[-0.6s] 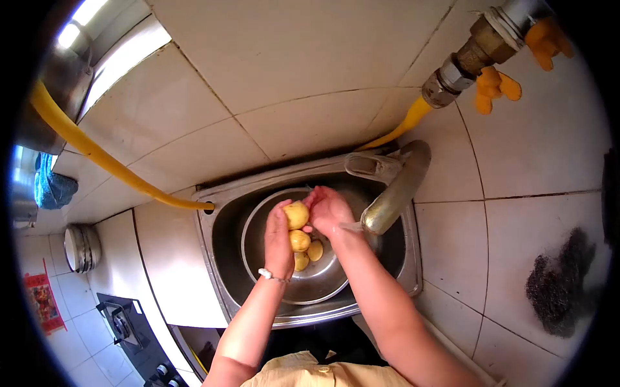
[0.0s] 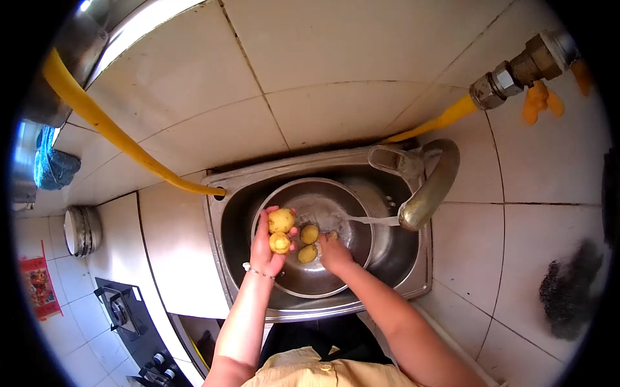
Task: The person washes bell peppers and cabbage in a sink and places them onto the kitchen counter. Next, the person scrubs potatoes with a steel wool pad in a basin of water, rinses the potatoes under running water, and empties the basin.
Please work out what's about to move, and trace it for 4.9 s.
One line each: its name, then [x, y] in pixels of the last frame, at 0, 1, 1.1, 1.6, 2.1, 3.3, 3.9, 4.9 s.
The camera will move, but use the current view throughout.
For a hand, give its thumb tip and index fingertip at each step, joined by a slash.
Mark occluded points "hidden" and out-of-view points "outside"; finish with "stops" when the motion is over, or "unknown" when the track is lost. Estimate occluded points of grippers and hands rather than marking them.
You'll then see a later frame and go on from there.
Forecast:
pair of small yellow potatoes: [281, 230] [313, 234] [294, 229] [287, 235] [291, 243] [296, 239] [291, 237] [326, 212]
three small yellow potatoes: [313, 242] [313, 242] [313, 242] [307, 247] [332, 244] [308, 265] [338, 214] [369, 212]
left hand: [260, 212]/[274, 208] [302, 210]/[318, 208] [276, 209]/[296, 207] [297, 230]/[295, 228] [290, 223]/[289, 221] [287, 220]/[294, 220] [280, 216]/[291, 215] [369, 225]/[367, 210]
right hand: [323, 250]/[323, 236] [353, 196]/[340, 184] [336, 203]/[326, 197] [305, 246]/[303, 231] [327, 255]/[319, 244] [304, 281]/[310, 264] [351, 190]/[325, 183] [357, 204]/[338, 200]

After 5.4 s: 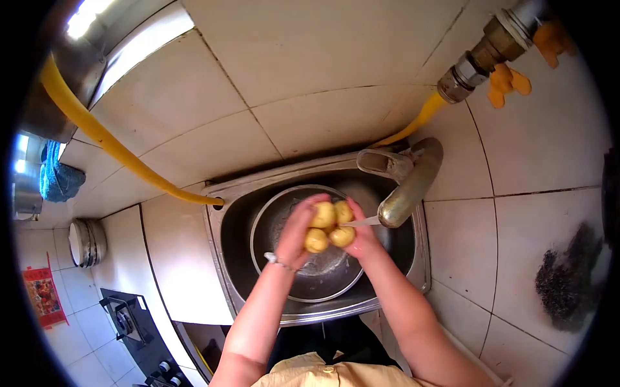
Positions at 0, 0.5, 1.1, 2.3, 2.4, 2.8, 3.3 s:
pair of small yellow potatoes: [319, 228] [291, 258] [258, 291] [302, 332] [297, 333] [239, 292] [225, 345]
three small yellow potatoes: [340, 224] [385, 234] [369, 273] hidden hidden [290, 293] [317, 291]
round stainless steel basin: [310, 244] [310, 244] [315, 244] [303, 274] [298, 272] [293, 251] [272, 288]
left hand: [313, 205]/[325, 198] [347, 188]/[360, 157] [261, 268]/[264, 262] [312, 339]/[308, 314] [309, 341]/[301, 314] [248, 283]/[241, 261] [230, 348]/[222, 329]
right hand: [350, 199]/[334, 201] [406, 212]/[385, 216] [367, 253]/[364, 257] [252, 280]/[248, 287] [251, 280]/[248, 288] [274, 273]/[274, 282] [312, 260]/[299, 282]

